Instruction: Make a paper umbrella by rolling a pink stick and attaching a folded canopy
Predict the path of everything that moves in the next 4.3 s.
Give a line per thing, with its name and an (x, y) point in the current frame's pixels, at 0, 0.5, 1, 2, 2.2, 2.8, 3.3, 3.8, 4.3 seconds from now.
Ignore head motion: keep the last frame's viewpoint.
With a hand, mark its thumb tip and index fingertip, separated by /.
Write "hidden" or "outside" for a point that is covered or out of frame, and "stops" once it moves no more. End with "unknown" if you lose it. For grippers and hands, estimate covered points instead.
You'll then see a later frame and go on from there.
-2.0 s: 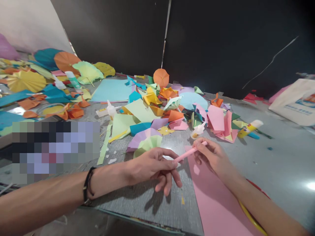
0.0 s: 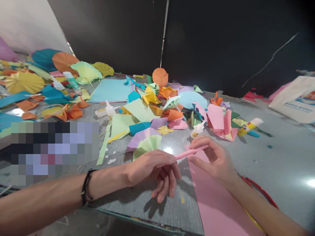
rolled pink paper stick: (186, 154) (181, 160) (181, 160) (179, 163) (179, 161) (181, 158) (182, 146) (182, 139) (183, 150)
left hand: (176, 159)/(179, 182) (181, 162)/(180, 183) (181, 161)/(180, 181) (183, 161)/(174, 182) (179, 155)/(170, 176) (178, 153)/(158, 175) (171, 142)/(163, 171) (167, 138)/(156, 159) (173, 142)/(159, 169)
right hand: (189, 156)/(193, 150) (187, 162)/(182, 160) (188, 162)/(183, 161) (184, 167)/(180, 165) (186, 164)/(183, 164) (186, 159)/(185, 158) (197, 145)/(193, 142) (212, 134)/(206, 128) (192, 151)/(185, 147)

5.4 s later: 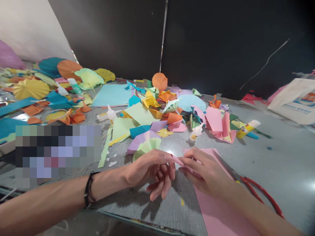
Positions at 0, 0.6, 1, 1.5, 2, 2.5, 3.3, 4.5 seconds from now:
rolled pink paper stick: (179, 163) (192, 151) (192, 151) (193, 151) (190, 154) (191, 156) (191, 155) (190, 149)
left hand: (171, 157)/(175, 182) (179, 172)/(172, 175) (180, 176)/(178, 174) (182, 186)/(184, 184) (182, 189)/(187, 187) (180, 222)/(185, 221) (185, 192)/(183, 188) (180, 167)/(179, 165)
right hand: (184, 166)/(177, 165) (186, 158)/(182, 161) (186, 157)/(183, 161) (185, 159)/(181, 163) (183, 160)/(181, 164) (183, 162)/(180, 164) (184, 161)/(181, 163) (184, 157)/(182, 162)

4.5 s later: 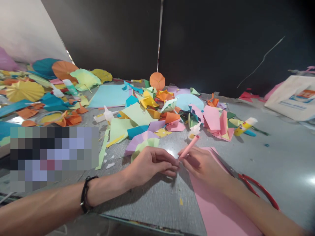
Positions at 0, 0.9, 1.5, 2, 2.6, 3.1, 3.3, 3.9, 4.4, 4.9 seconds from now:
rolled pink paper stick: (188, 148) (189, 149) (184, 150) (172, 163) (171, 168) (170, 159) (187, 141) stops
left hand: (178, 167)/(177, 165) (179, 166)/(174, 165) (181, 182)/(177, 177) outside/(173, 234) outside outside outside/(178, 233) (181, 206)/(178, 195) (179, 186)/(177, 179) (175, 185)/(177, 180)
right hand: (182, 156)/(180, 161) (182, 160)/(179, 163) (181, 159)/(188, 169) (180, 173)/(192, 178) (180, 180)/(193, 183) (179, 169)/(189, 175) (187, 148)/(189, 155) (186, 148)/(186, 152) stops

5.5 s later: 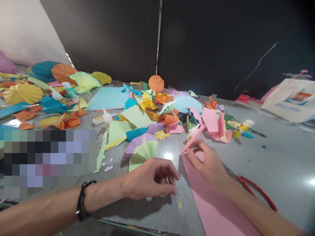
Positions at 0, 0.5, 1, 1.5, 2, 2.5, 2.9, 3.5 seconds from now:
rolled pink paper stick: (193, 139) (179, 141) (172, 148) (169, 138) stops
flat pink paper sheet: (213, 201) (213, 201) (213, 201) (213, 201) (213, 201) (246, 178) (194, 225) (199, 225)
left hand: (174, 193)/(175, 183) (170, 194)/(176, 185) (171, 195)/(176, 184) (180, 176)/(176, 180) (179, 186)/(175, 177) (175, 183)/(175, 171) (173, 180)/(174, 179) (171, 164)/(171, 163)
right hand: (185, 149)/(186, 151) (184, 153)/(183, 153) (187, 149)/(186, 147) (185, 153)/(180, 148) (229, 229)/(211, 188) (263, 168)/(264, 185) (232, 217)/(222, 218) (188, 191)/(199, 200)

